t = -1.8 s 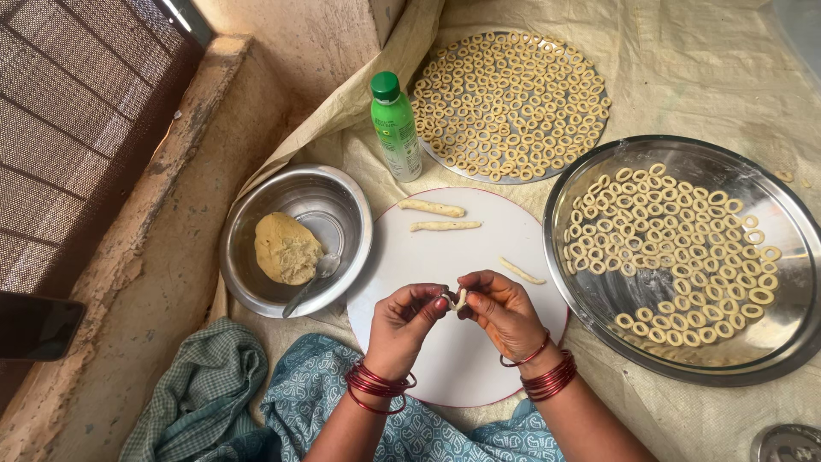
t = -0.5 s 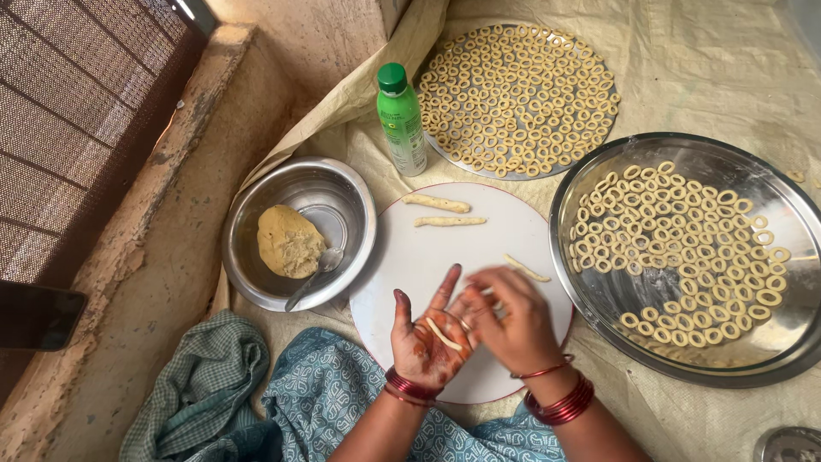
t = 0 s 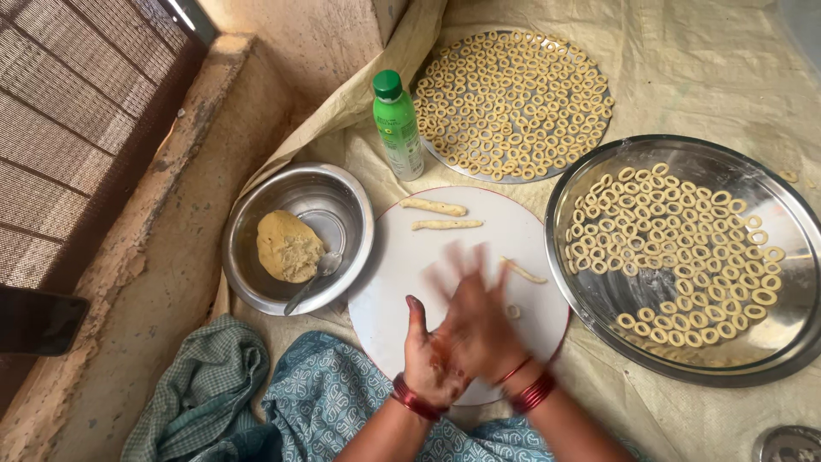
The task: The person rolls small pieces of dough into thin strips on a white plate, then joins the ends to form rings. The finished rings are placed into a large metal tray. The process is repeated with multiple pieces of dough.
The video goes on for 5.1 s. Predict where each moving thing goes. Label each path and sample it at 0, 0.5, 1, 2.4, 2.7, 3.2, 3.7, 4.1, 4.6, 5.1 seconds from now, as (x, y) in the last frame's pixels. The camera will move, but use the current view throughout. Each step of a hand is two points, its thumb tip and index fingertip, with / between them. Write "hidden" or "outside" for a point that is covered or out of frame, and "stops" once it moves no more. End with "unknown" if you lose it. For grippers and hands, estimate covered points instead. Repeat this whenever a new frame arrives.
small dough piece shaped into a ring: (454, 338) (469, 339) (454, 323) (468, 314) (470, 307) (467, 299) (464, 299) (464, 297) stops
left hand: (406, 300)/(481, 293) (406, 299)/(486, 307) (396, 291)/(466, 290) (464, 320)/(461, 299) (461, 314)/(457, 304) (467, 314)/(466, 302) (458, 305)/(463, 301) (462, 306)/(465, 301) (456, 299)/(467, 305) (444, 295)/(463, 295)
right hand: (457, 284)/(482, 243) (462, 301)/(460, 259) (458, 332)/(461, 320) (477, 306)/(466, 302) (481, 314)/(468, 298) (481, 308)/(479, 288) (483, 301)/(477, 277) (477, 303)/(473, 282) (475, 302)/(470, 289) (482, 294)/(471, 285)

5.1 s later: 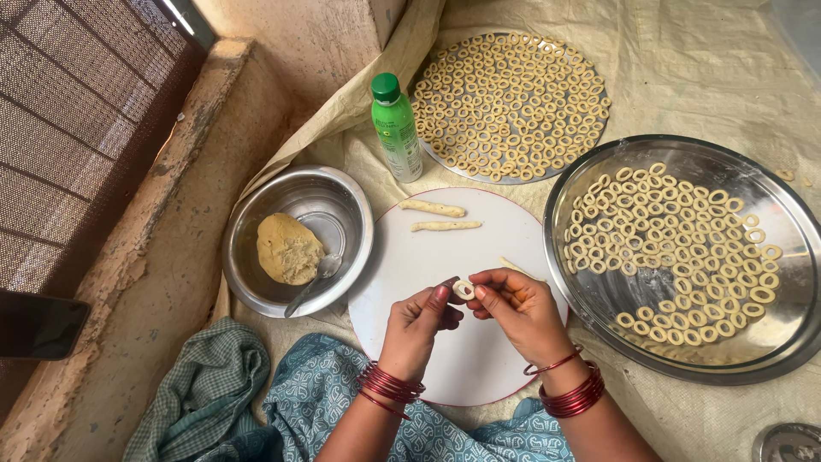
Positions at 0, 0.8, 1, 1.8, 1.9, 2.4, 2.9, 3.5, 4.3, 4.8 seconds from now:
small dough piece shaped into a ring: (464, 289) (459, 293) (462, 289) (462, 291) (463, 288) (459, 296) (451, 284) (653, 275) (662, 260) (646, 259)
left hand: (443, 291)/(463, 292) (450, 299)/(458, 293) (441, 290)/(463, 294) (445, 292)/(461, 295) (447, 295)/(457, 287) (448, 298)/(450, 280) (433, 293)/(430, 275) (623, 283)/(624, 275) (622, 273)/(633, 277) (507, 281)/(505, 274)
right hand: (481, 291)/(470, 282) (482, 292)/(470, 288) (485, 289)/(474, 287) (480, 292)/(470, 286) (481, 292)/(472, 287) (478, 293)/(467, 291) (465, 303)/(464, 299) (412, 379)/(408, 367) (437, 365)/(422, 334) (425, 393)/(412, 361)

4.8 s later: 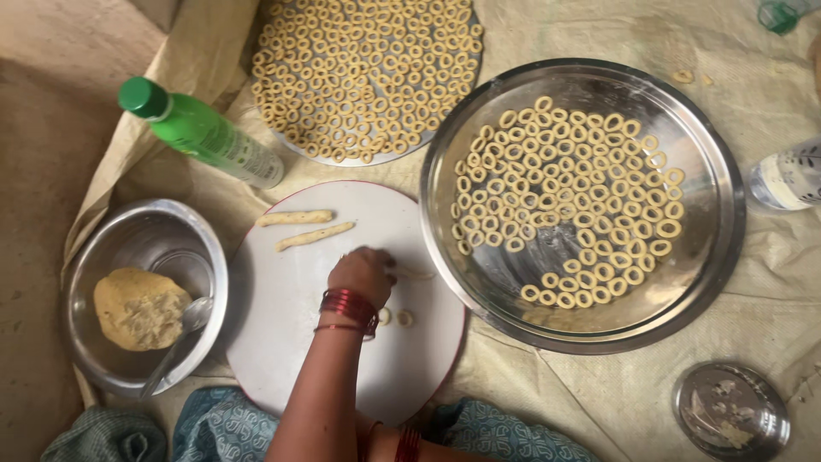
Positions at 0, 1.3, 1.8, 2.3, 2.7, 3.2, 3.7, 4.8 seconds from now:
small dough ring: (384, 316) (493, 257) (477, 249) (461, 241) (461, 241) (461, 241) (461, 241) hidden
small dough ring: (405, 317) (405, 317) (405, 317) (405, 317) (405, 317) (405, 317) (427, 313) hidden
left hand: (393, 276)/(392, 268) (495, 251)/(493, 243) (497, 248)/(496, 240) (389, 290)/(382, 286) (398, 299)/(405, 304) (419, 277)/(420, 281) (426, 315)/(409, 308) (478, 234)/(475, 232)
right hand: (321, 434)/(304, 401) (328, 417)/(314, 394) (327, 408)/(312, 388) (327, 442)/(314, 424) (320, 450)/(309, 432) (324, 449)/(314, 432) (324, 450)/(314, 434) (333, 406)/(325, 392)

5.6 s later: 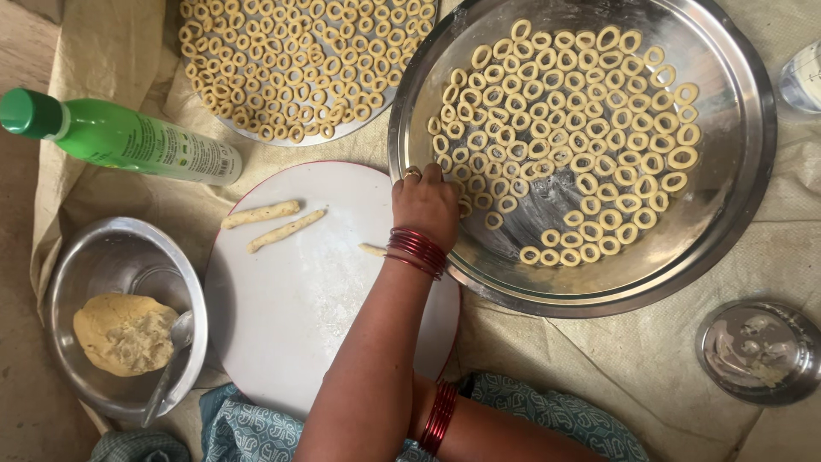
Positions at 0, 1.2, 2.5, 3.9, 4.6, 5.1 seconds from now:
thin dough strip: (375, 250) (375, 250) (375, 250) (404, 251) (348, 318) hidden
left hand: (452, 204)/(451, 200) (467, 213)/(464, 206) (467, 213)/(467, 211) (381, 244)/(379, 244) (353, 313)/(355, 301) (396, 297)/(344, 274)
right hand: (353, 423)/(345, 409) (353, 424)/(348, 413) (355, 428)/(352, 418) (357, 440)/(356, 431) (372, 372)/(376, 379) (388, 257)/(378, 243)

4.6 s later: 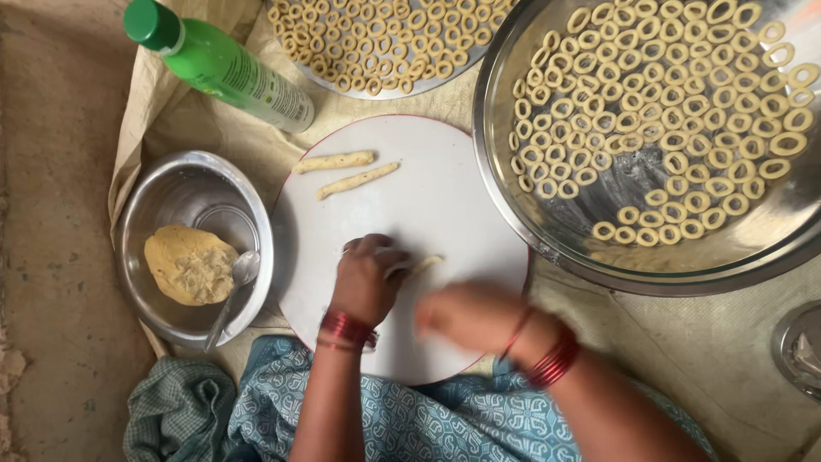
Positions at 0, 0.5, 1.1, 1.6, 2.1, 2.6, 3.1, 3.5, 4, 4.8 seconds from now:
thin dough strip: (414, 266) hidden hidden hidden hidden (424, 285) (439, 234) (438, 261) (416, 292) (415, 297)
left hand: (408, 268)/(411, 257) (449, 260)/(400, 230) (425, 175)/(365, 144) (484, 282)/(440, 231) (460, 237)/(426, 178) (369, 291)/(323, 257) (426, 206)/(373, 168) (447, 272)/(403, 220) (369, 301)/(323, 272) (432, 229)/(388, 176)
right hand: (426, 325)/(427, 334) (466, 208)/(457, 192) (477, 197)/(472, 183) (466, 208)/(459, 194) (468, 203)/(461, 188) (452, 214)/(445, 201) (452, 206)/(446, 195) (456, 210)/(449, 197) (449, 216)/(442, 206) (438, 214)/(430, 206)

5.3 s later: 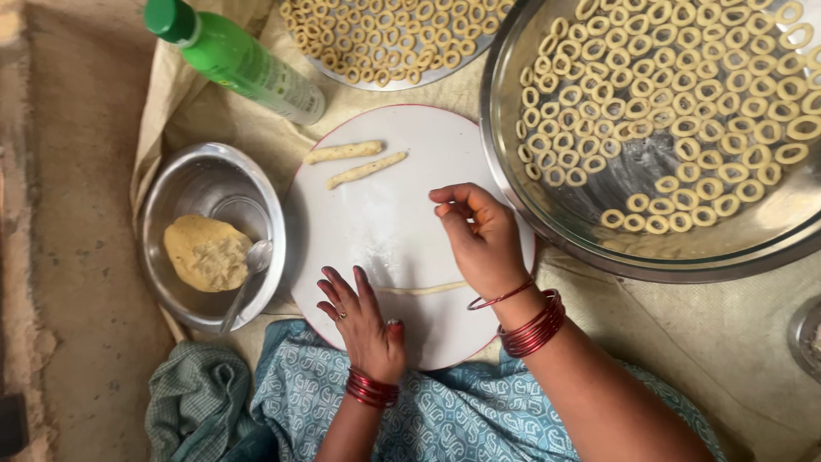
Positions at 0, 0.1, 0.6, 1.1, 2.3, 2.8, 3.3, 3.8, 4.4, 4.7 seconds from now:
thin dough strip: (421, 290) (423, 294) (383, 241) (381, 244) (426, 217) (433, 280) (433, 278) (433, 276) (433, 273) (420, 278)
left hand: (398, 315)/(354, 272) (419, 316)/(375, 272) (457, 206)/(426, 159) (472, 243)/(433, 193) (421, 162)/(372, 126) (411, 283)/(366, 242) (459, 305)/(416, 257) (441, 183)/(403, 132) (447, 293)/(403, 249) (330, 293)/(280, 271)
right hand: (443, 213)/(434, 204) (443, 211)/(435, 202) (450, 194)/(442, 185) (460, 185)/(450, 180) (455, 189)/(446, 184) (458, 192)/(450, 185) (451, 193)/(443, 187) (462, 181)/(453, 174) (458, 188)/(450, 180) (456, 189)/(448, 181)

